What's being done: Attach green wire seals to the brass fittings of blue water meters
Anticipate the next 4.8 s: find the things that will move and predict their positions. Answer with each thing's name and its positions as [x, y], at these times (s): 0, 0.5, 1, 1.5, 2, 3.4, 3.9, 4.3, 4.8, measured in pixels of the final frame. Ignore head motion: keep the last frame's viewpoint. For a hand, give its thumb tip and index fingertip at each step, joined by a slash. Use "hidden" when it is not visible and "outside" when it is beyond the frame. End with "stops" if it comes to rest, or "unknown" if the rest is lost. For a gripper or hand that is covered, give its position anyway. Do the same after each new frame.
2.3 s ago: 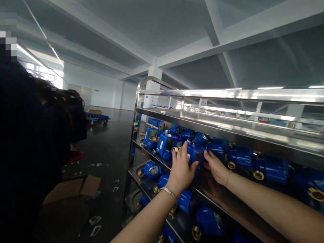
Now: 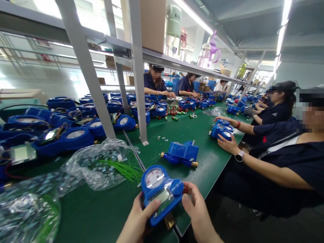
blue water meter with brass fittings: [161, 193] [175, 200] outside hidden hidden hidden hidden hidden hidden
left hand: [160, 193]/[150, 188] [167, 202]/[166, 180] outside unknown
right hand: [181, 197]/[183, 182] [214, 223]/[204, 183] outside unknown

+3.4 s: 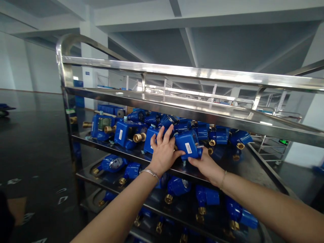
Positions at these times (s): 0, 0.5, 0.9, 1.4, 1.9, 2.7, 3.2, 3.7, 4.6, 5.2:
blue water meter with brass fittings: [152, 140] [152, 140] [152, 140] [152, 140] [152, 140] [152, 140] [152, 140] [158, 145] [152, 139] [153, 144]
blue water meter with brass fittings: hidden [190, 147] [189, 145] [188, 145] [188, 146] [183, 156] stops
left hand: [183, 152]/[178, 143] [187, 164]/[180, 140] [179, 161]/[176, 145] [172, 156]/[162, 138] [168, 158]/[158, 137] [153, 174]/[144, 158] [142, 149]/[144, 137] [145, 145]/[144, 140] [144, 152]/[142, 154] [141, 152]/[139, 152]

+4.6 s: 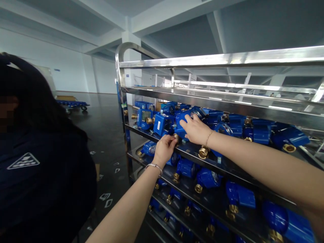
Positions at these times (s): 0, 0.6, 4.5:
right hand: [186, 136]/[182, 126] [178, 133]/[180, 120] unknown

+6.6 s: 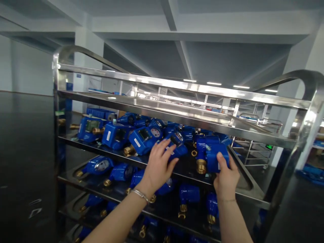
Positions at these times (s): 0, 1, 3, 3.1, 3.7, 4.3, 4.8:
blue water meter with brass fittings: [213, 154] [199, 152] hidden hidden [200, 151] stops
blue water meter with brass fittings: hidden hidden hidden hidden hidden [253, 184] [239, 160]
left hand: [178, 161]/[179, 148] [170, 157]/[172, 142] unknown
right hand: [218, 154]/[223, 150] [200, 156]/[206, 149] unknown

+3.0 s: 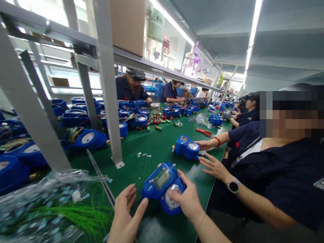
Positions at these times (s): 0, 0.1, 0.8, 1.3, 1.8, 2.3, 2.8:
blue water meter with brass fittings: [165, 188] [178, 194] hidden hidden hidden hidden hidden
left hand: [143, 200]/[134, 187] [151, 205]/[140, 186] unknown
right hand: [171, 194]/[178, 172] [186, 200]/[188, 179] unknown

